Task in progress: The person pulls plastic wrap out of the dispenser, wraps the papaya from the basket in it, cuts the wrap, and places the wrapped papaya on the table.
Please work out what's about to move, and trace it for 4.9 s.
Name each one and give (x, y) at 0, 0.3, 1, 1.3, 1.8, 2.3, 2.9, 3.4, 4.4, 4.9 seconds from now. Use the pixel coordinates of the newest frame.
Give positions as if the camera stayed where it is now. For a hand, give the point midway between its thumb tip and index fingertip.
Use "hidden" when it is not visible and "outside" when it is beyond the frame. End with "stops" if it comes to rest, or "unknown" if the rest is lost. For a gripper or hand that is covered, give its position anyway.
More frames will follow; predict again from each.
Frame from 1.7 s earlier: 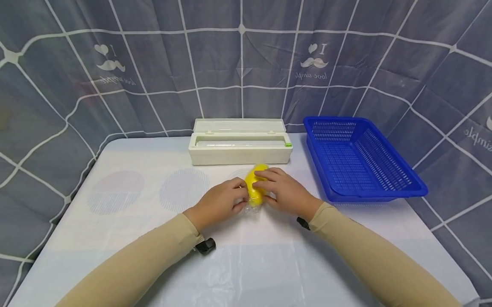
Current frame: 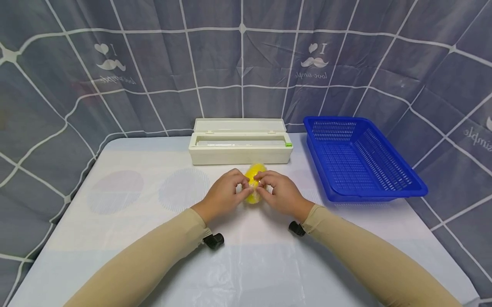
yellow papaya in clear plastic wrap: (254, 182) (254, 183) (255, 182) (255, 183) (252, 184) (253, 184) (251, 184) (246, 184) stops
left hand: (247, 191) (247, 186) (252, 182) (249, 181) (245, 174) (250, 176) (247, 175) (238, 175) (236, 186) (236, 187)
right hand: (256, 192) (256, 189) (255, 185) (254, 179) (252, 179) (252, 179) (250, 183) (248, 186) (245, 186) (243, 188)

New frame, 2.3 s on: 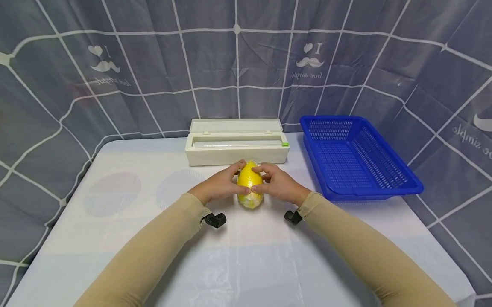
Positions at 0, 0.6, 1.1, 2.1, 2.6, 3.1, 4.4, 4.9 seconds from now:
yellow papaya in clear plastic wrap: (250, 184) (248, 184) (242, 185) (240, 188) (240, 188) (242, 190) stops
left hand: (246, 176) (244, 175) (234, 176) (233, 187) (233, 187) (235, 188) stops
right hand: (249, 179) (247, 184) (245, 187) (241, 187) (240, 188) (241, 188) stops

